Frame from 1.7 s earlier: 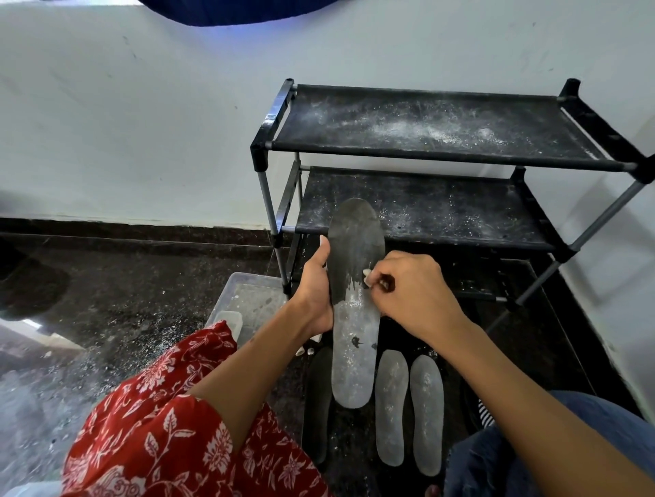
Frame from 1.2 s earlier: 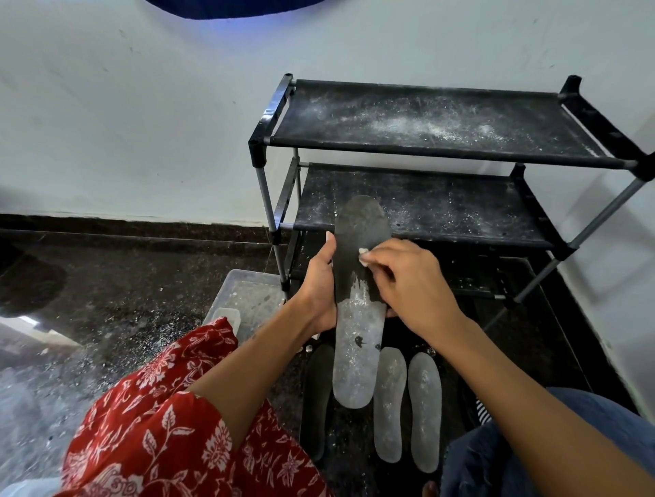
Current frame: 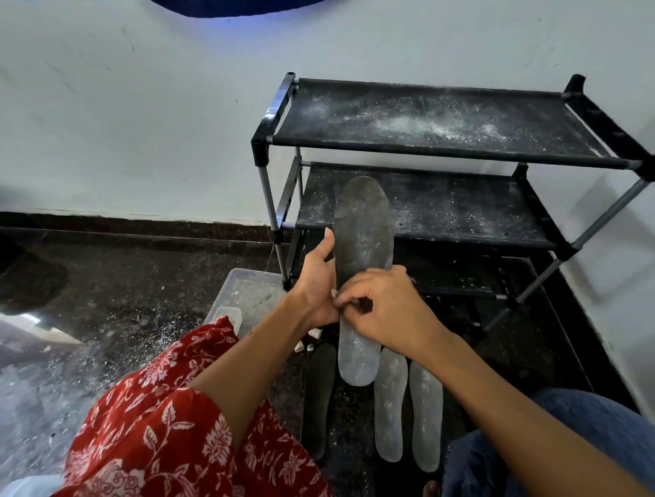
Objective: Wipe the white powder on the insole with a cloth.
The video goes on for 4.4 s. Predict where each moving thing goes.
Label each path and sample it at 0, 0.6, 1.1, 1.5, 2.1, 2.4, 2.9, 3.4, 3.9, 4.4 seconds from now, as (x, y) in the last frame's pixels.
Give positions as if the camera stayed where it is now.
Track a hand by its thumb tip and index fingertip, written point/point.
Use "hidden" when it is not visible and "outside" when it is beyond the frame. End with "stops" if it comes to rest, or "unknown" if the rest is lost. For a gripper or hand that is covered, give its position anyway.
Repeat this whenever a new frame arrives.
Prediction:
dark insole: (361, 279) (358, 276) (358, 265) (357, 261) (356, 254) (352, 249) (356, 252) (356, 252) (359, 238) (362, 237)
small white cloth: (335, 294) (334, 298) (336, 303) (349, 279) (349, 279) (343, 292) (362, 263) (362, 267) (364, 261) (342, 254)
right hand: (349, 307)/(333, 306) (344, 307)/(337, 312) (346, 313)/(339, 317) (359, 294)/(349, 290) (361, 291)/(355, 291) (355, 304)/(347, 306) (372, 280)/(363, 275) (371, 283)/(363, 278) (372, 277)/(364, 271) (355, 267)/(343, 259)

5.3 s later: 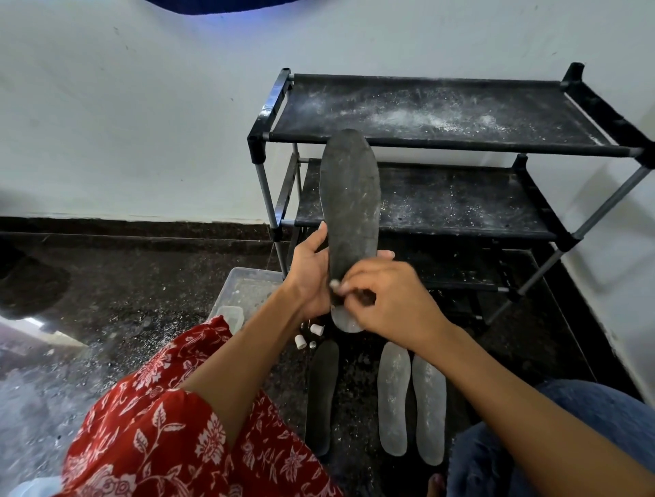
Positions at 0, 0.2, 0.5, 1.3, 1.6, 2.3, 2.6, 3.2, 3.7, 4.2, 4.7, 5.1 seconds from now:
dark insole: (352, 231) (365, 220) (356, 214) (348, 214) (343, 214) (339, 211) (339, 213) (345, 216) (350, 219) (340, 215) (334, 213) (335, 213)
small white cloth: (335, 285) (357, 248) (335, 292) (350, 252) (338, 296) (355, 252) (349, 283) (358, 260) (366, 245) (357, 276) (346, 301) (344, 310)
left hand: (327, 224)/(377, 246) (339, 229)/(384, 247) (333, 226)/(378, 245) (325, 223)/(369, 241) (319, 222)/(364, 238) (316, 221)/(361, 236) (315, 224)/(359, 238) (322, 228)/(366, 244) (326, 230)/(368, 243) (315, 226)/(360, 240) (311, 223)/(353, 233) (311, 224)/(353, 234)
right hand: (347, 294)/(338, 295) (368, 263)/(361, 259) (350, 306)/(342, 307) (363, 272)/(354, 264) (349, 306)/(342, 305) (366, 268)/(358, 262) (359, 299)/(353, 299) (364, 277)/(357, 271) (368, 259)/(363, 250) (364, 288)/(360, 285) (351, 312)/(345, 308) (350, 319)/(344, 317)

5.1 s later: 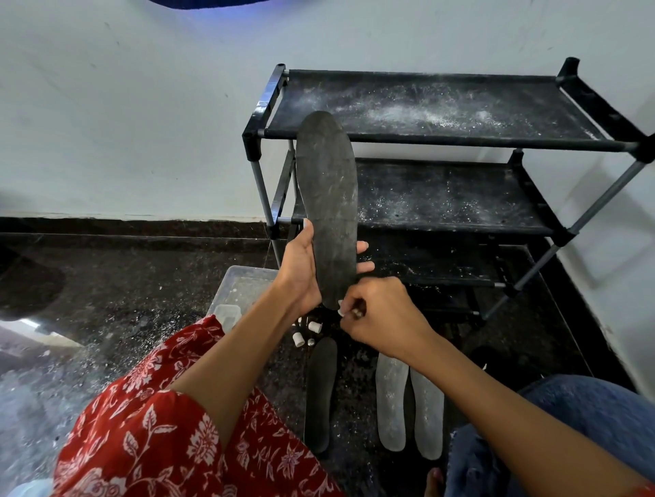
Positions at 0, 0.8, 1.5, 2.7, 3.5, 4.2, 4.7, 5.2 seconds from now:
dark insole: (332, 210) (340, 221) (336, 249) (359, 376) (351, 387) (347, 394) stops
powdery grey insole: (391, 396) (391, 396) (391, 396) (391, 396) (391, 396) (386, 399) (388, 403) (400, 352)
small white cloth: (342, 307) (327, 298) (349, 354) (369, 418) (364, 436) (394, 408) (395, 409) (413, 365)
left hand: (308, 221)/(350, 231) (317, 230)/(360, 245) (313, 248)/(355, 268) (334, 384)/(343, 381) (337, 404)/(343, 408) (380, 380)/(375, 394) (377, 375)/(373, 395) (386, 333)/(385, 347)
right hand: (347, 316)/(342, 314) (342, 310)/(333, 307) (354, 347)/(349, 351) (368, 411)/(363, 403) (361, 427)/(359, 429) (395, 403)/(399, 399) (399, 406)/(399, 403) (418, 362)/(419, 358)

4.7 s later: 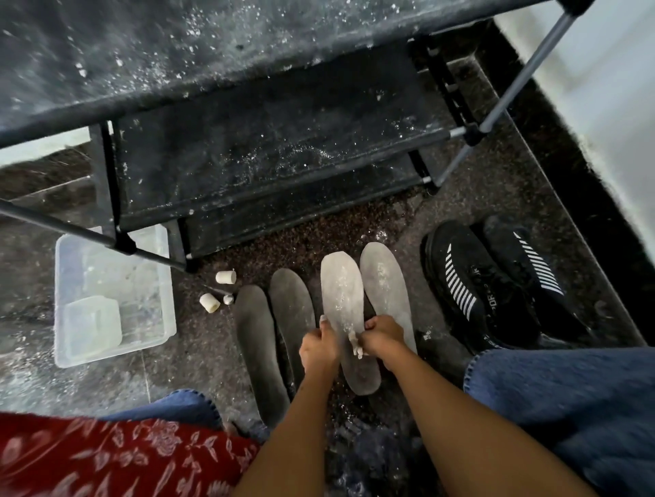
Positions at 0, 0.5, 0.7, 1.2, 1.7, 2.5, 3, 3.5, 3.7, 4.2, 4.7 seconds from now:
powdery grey insole: (348, 322) (340, 279) (356, 259) (309, 215) (301, 241) (324, 283) (329, 301) (328, 304) (328, 289) (319, 305) (312, 304)
small white cloth: (355, 343) (359, 324) (395, 329) (351, 331) (342, 365) outside outside (242, 38) (236, 79) (183, 95) (238, 21)
left hand: (321, 314)/(325, 334) (302, 290)/(307, 314) (317, 285)/(317, 308) (87, 138)/(278, 188) outside/(277, 99) (197, 79)/(420, 186) (224, 102)/(455, 203) (260, 138)/(410, 207) (279, 168)/(375, 183) (288, 196)/(341, 132) (284, 195)/(356, 176)
right hand: (359, 337)/(358, 335) (364, 318)/(365, 310) (407, 321)/(395, 307) (360, 316)/(365, 309) (348, 364)/(314, 322) outside (310, 16)/outside (295, 68)/(248, 39) (281, 100)/(227, 70) (234, 133)/(175, 82) (291, 84)/(250, 35)

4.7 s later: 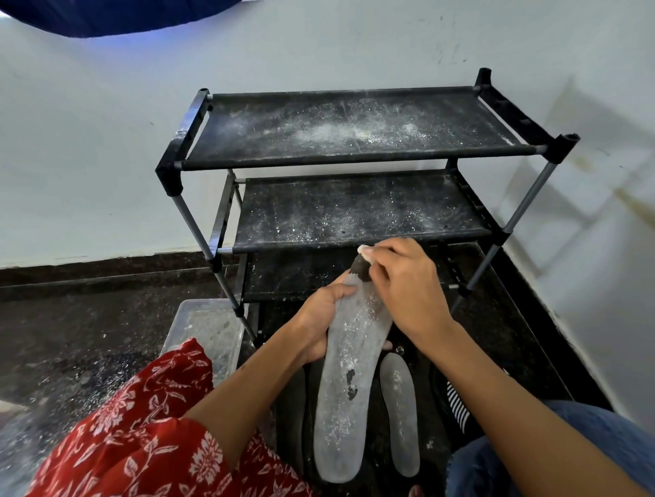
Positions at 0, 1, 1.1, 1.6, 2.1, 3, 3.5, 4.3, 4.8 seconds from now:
powdery grey insole: (350, 364) (344, 359) (343, 360) (348, 362) (352, 363) (348, 358) (347, 359) (340, 354) (345, 364)
small white cloth: (364, 251) (349, 259) (342, 263) (329, 281) (329, 282) (357, 255) (358, 264) (356, 299) (346, 280)
left hand: (364, 290)/(385, 290) (333, 262)/(376, 281) (334, 262)/(374, 282) (319, 255)/(372, 281) (319, 253)/(374, 282) (352, 261)/(385, 289) (343, 259)/(378, 282) (323, 258)/(362, 281) (339, 263)/(372, 288)
right hand: (373, 265)/(366, 253) (354, 267)/(349, 261) (346, 271)/(342, 268) (338, 288)/(327, 286) (338, 292)/(327, 286) (365, 263)/(360, 257) (369, 272)/(360, 268) (359, 302)/(355, 302) (359, 287)/(345, 283)

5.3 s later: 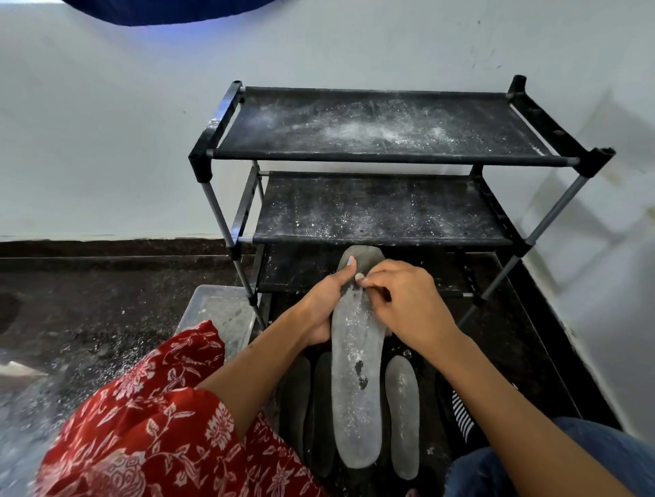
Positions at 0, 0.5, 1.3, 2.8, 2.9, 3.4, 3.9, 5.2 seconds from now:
powdery grey insole: (357, 356) (356, 342) (372, 320) (360, 321) (360, 328) (356, 322) (360, 318) (361, 303)
small white cloth: (359, 278) (353, 278) (372, 252) (361, 261) (361, 266) (351, 269) (348, 279) (338, 286)
left hand: (356, 260)/(386, 283) (351, 252)/(382, 277) (358, 257)/(391, 275) (350, 252)/(383, 271) (353, 256)/(382, 275) (350, 252)/(380, 274) (351, 258)/(380, 278) (346, 260)/(365, 262)
right hand: (370, 289)/(357, 284) (365, 289)/(353, 283) (381, 265)/(374, 252) (371, 274)/(363, 260) (369, 281)/(361, 269) (363, 284)/(353, 271) (360, 293)/(346, 282) (351, 302)/(339, 293)

